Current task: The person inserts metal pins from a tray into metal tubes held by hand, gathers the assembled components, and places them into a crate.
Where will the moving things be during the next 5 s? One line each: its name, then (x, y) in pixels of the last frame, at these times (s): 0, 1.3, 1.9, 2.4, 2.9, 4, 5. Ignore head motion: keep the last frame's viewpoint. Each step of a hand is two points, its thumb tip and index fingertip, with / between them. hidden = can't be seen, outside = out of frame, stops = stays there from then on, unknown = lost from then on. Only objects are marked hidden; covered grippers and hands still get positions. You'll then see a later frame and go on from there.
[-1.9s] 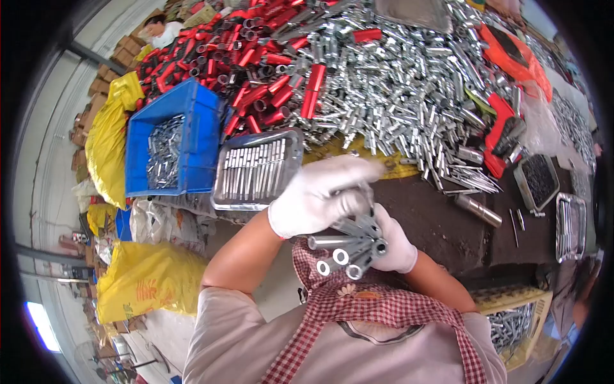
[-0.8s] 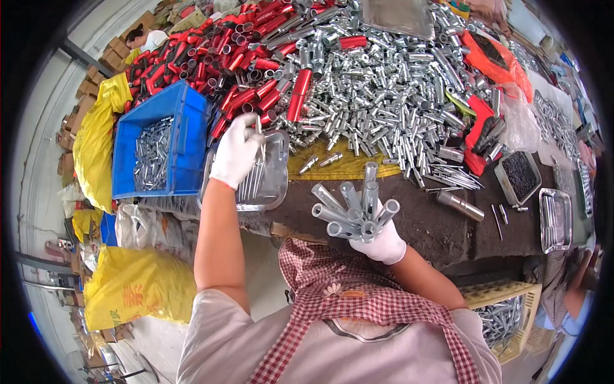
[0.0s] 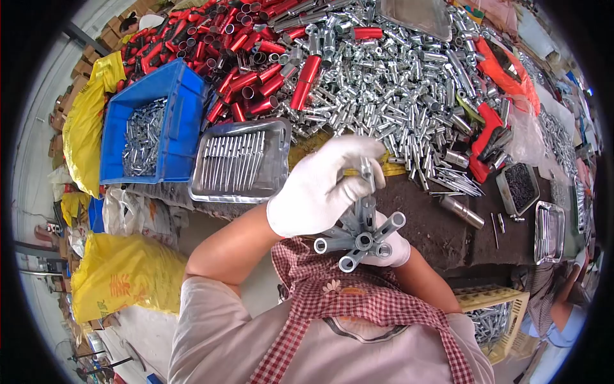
bundle of silver metal tubes: (360, 235) (358, 234) (355, 225) (351, 222) (351, 220) (363, 206) (369, 217)
thin metal pin: (258, 158) hidden hidden hidden hidden (270, 145) (368, 205)
left hand: (373, 194)/(376, 147) (266, 129)/(255, 124) (264, 139)/(260, 142) (264, 137)/(261, 141) (258, 138)/(255, 139) (262, 127)/(254, 98) (374, 222)/(383, 169)
right hand: (349, 253)/(338, 209) (353, 256)/(346, 214) (350, 254)/(345, 209) (350, 257)/(340, 204) (350, 252)/(330, 219) (351, 241)/(355, 206) (351, 239)/(342, 198)

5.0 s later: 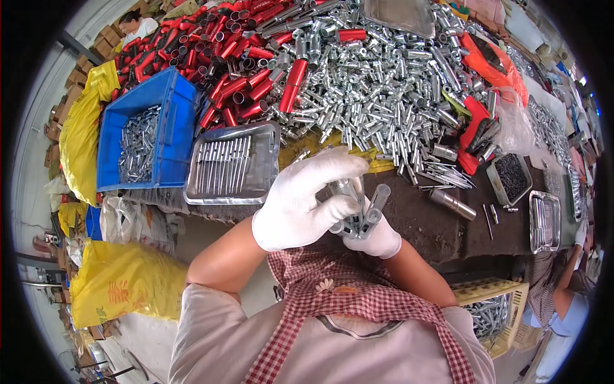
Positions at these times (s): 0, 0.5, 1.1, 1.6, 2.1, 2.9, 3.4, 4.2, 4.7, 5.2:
bundle of silver metal tubes: (358, 211) (359, 212) (364, 215) (364, 214) (352, 205) (351, 202) (357, 197) (362, 191) stops
thin metal pin: (245, 161) (245, 161) (245, 161) (245, 161) (245, 155) (246, 146) (297, 169) (297, 182) (325, 192) (326, 197)
left hand: (357, 211)/(362, 159) (359, 211)/(359, 163) (358, 217)/(361, 192) (350, 210)/(359, 185) (240, 123)/(232, 116) (244, 134)/(239, 120) (286, 147)/(295, 129) (294, 159)/(299, 143) (331, 189)/(333, 177) (323, 187)/(321, 181)
right hand: (341, 234)/(330, 194) (340, 229)/(330, 201) (338, 232)/(328, 208) (340, 231)/(326, 205) (347, 243)/(338, 203) (345, 238)/(338, 210) (348, 236)/(340, 203) (350, 230)/(344, 201) (352, 229)/(345, 200) (352, 229)/(345, 206)

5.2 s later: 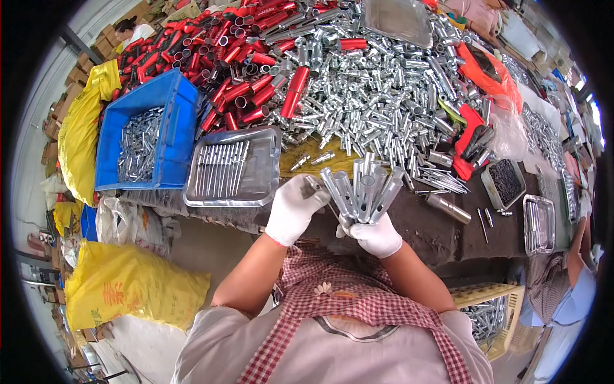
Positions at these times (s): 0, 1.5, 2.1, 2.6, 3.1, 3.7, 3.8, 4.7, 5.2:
bundle of silver metal tubes: (363, 192) (368, 203) (363, 205) (354, 202) (352, 201) (349, 205) (350, 205) (342, 205) (348, 207)
thin metal pin: (242, 167) (242, 167) (242, 167) hidden hidden hidden hidden (355, 155) (354, 198)
left hand: (324, 190)/(321, 185) (363, 210)/(364, 167) (336, 228)/(339, 165) (271, 149)/(262, 150) (268, 150)/(262, 156) (262, 152)/(258, 147) (260, 151)/(255, 146) (349, 160)/(321, 87) (358, 219)/(355, 178)
right hand: (352, 231)/(344, 209) (346, 236)/(338, 215) (346, 245)/(335, 203) (349, 242)/(340, 208) (348, 241)/(337, 210) (346, 244)/(334, 209) (346, 243)/(332, 210) (341, 242)/(332, 195) (337, 236)/(335, 197)

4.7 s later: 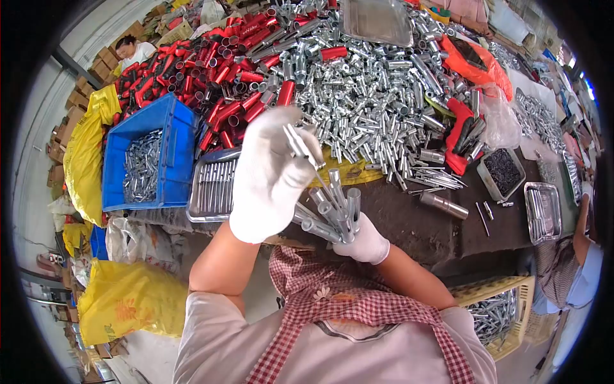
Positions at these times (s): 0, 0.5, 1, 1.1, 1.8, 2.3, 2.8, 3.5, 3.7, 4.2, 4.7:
bundle of silver metal tubes: (332, 211) (339, 213) (338, 216) (338, 215) (332, 215) (328, 215) (324, 219) (325, 222) (323, 223) (330, 232) (337, 235)
thin metal pin: (313, 165) (328, 205) (328, 205) (328, 205) hidden hidden hidden hidden hidden hidden hidden
thin metal pin: (237, 183) (237, 183) (237, 183) (237, 183) hidden hidden (252, 161) (317, 166) (309, 166) hidden hidden
left hand: (310, 169)/(286, 105) (338, 223)/(330, 185) (340, 222)/(333, 187) (341, 221)/(335, 184) (239, 154)/(228, 149) (244, 169)/(240, 168) (252, 148)/(257, 135) (328, 175)/(305, 109) (315, 172)/(292, 107) (347, 207)/(350, 186) (349, 217)/(356, 203)
right hand: (334, 247)/(321, 202) (330, 241)/(325, 204) (328, 240)/(325, 206) (328, 241)/(324, 206) (335, 246)/(326, 208) (333, 246)/(326, 211) (333, 248)/(324, 208) (329, 245)/(323, 213) (329, 245)/(322, 212) (323, 245)/(323, 214) (326, 248)/(315, 218)

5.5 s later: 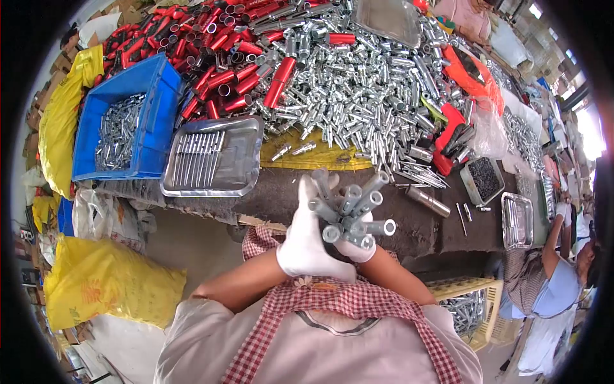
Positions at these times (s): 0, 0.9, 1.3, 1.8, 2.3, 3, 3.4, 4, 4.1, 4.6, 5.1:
bundle of silver metal tubes: (351, 213) (354, 215) (362, 208) (375, 196) (512, 197) (510, 220) stops
left hand: (349, 275)/(313, 175) (373, 237)/(373, 157) (380, 234)/(403, 218) (426, 189)/(438, 183) (541, 182)/(536, 179) (536, 208)/(529, 201) (538, 217)/(538, 206) (540, 245)/(549, 236) (525, 279)/(538, 278) (417, 282)/(419, 276) (408, 295)/(413, 291)
right hand: (345, 203)/(331, 191) (350, 229)/(353, 177) (351, 231)/(366, 191) (479, 245)/(495, 231) (486, 238)/(492, 231) (481, 231)/(488, 223) (483, 232)/(489, 223) (481, 234)/(489, 229) (473, 227)/(480, 221) (451, 319)/(458, 324) (429, 300)/(447, 305)

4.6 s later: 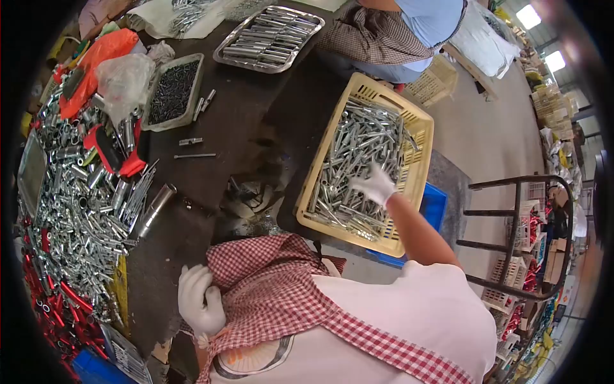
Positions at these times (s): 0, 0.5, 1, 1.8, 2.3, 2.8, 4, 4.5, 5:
handful of silver metal tubes: hidden hidden hidden (200, 261) (138, 288) (176, 337) (196, 296) hidden hidden
left hand: (214, 286)/(209, 276) (235, 288)/(233, 280) (222, 288)/(224, 282) (201, 296)/(180, 273) (186, 320)/(191, 302) (170, 323)/(163, 307) (198, 294)/(194, 274) unknown
right hand: (351, 182)/(372, 164) (313, 198)/(336, 170) (327, 187)/(335, 174) (191, 234)/(185, 225) (129, 286)/(132, 282) (180, 334)/(144, 340) (359, 215)/(356, 206) unknown

